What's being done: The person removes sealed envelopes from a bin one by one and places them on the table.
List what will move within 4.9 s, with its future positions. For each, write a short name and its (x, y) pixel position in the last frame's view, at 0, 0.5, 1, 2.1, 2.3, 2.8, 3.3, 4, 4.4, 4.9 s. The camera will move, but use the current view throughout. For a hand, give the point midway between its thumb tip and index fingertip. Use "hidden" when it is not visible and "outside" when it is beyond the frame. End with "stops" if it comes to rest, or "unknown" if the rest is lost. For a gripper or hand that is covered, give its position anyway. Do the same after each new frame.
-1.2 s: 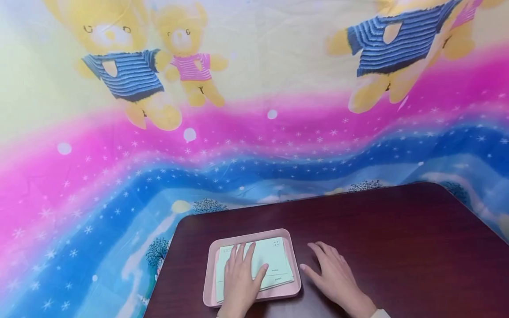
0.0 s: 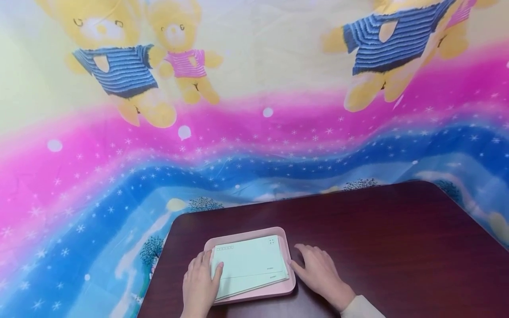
left hand: (218, 258) (208, 262) (205, 275) (206, 276) (206, 276) (207, 274) (209, 270) (210, 270) (213, 264) (214, 255)
right hand: (295, 255) (292, 258) (291, 260) (301, 270) (301, 270) (300, 267) (301, 264) (300, 263) (299, 262) (299, 258)

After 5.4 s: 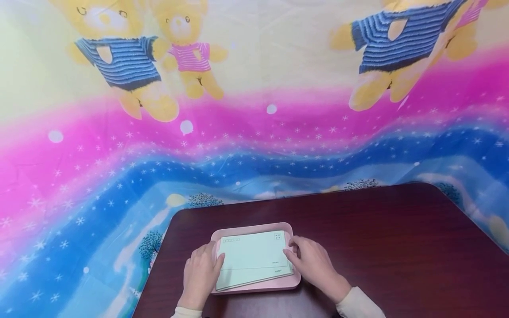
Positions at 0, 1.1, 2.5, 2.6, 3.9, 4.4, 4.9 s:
pale green envelope: (254, 251) (254, 251) (254, 251) (254, 251) (257, 255) (259, 252) (265, 245)
left hand: (220, 249) (231, 248) (240, 246) (240, 246) (238, 244) (239, 242) (243, 241)
right hand: (290, 251) (273, 247) (269, 249) (269, 248) (273, 239) (275, 236) (280, 232)

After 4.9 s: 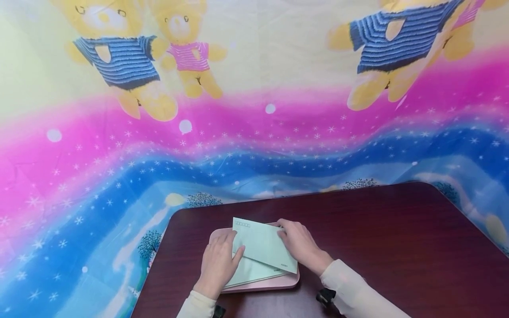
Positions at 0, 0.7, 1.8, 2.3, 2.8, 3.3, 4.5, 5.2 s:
pale green envelope: (263, 244) (270, 240) (290, 230) (300, 231) (316, 230) (337, 235) (368, 245) (372, 253)
left hand: (242, 241) (246, 241) (256, 240) (264, 240) (274, 242) (286, 243) (310, 255) (314, 259)
right hand: (278, 231) (287, 228) (313, 221) (325, 223) (341, 224) (364, 230) (396, 238) (398, 245)

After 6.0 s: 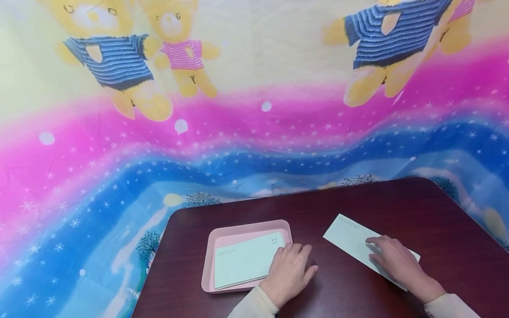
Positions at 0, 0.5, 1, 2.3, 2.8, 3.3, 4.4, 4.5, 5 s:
pale green envelope: (371, 250) (371, 247) (378, 244) (393, 227) (396, 221) (398, 215) (400, 209) stops
left hand: (316, 258) (320, 258) (322, 260) (335, 258) (338, 256) (345, 255) (352, 253) stops
right hand: (371, 251) (364, 255) (368, 253) (389, 238) (393, 230) (395, 224) (397, 217) stops

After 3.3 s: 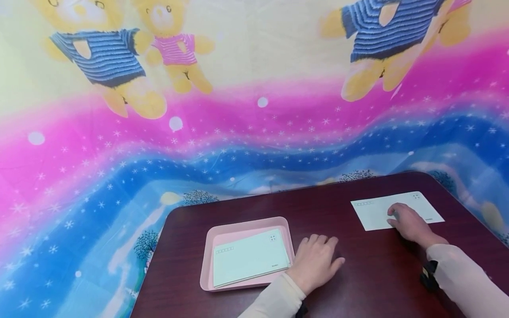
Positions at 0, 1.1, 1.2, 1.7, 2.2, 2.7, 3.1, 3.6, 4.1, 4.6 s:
left hand: (343, 251) (350, 250) (351, 250) (349, 250) (347, 247) (341, 245) (340, 244) (332, 244) (325, 247) (315, 247)
right hand: (394, 219) (396, 212) (395, 211) (396, 213) (388, 208) (381, 211) (372, 216) (363, 223) (353, 232) (345, 238)

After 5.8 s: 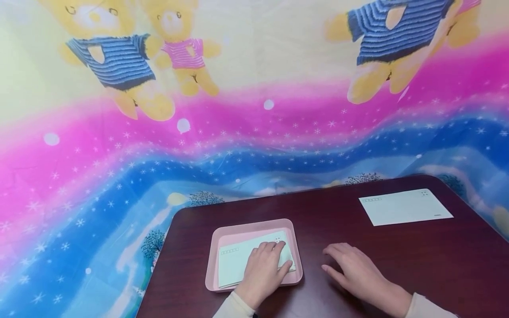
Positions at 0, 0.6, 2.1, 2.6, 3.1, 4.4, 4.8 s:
left hand: (290, 253) (279, 254) (256, 260) (251, 260) (245, 258) (243, 254) (242, 254)
right hand: (326, 262) (317, 265) (290, 263) (279, 265) (272, 262) (269, 254) (269, 254)

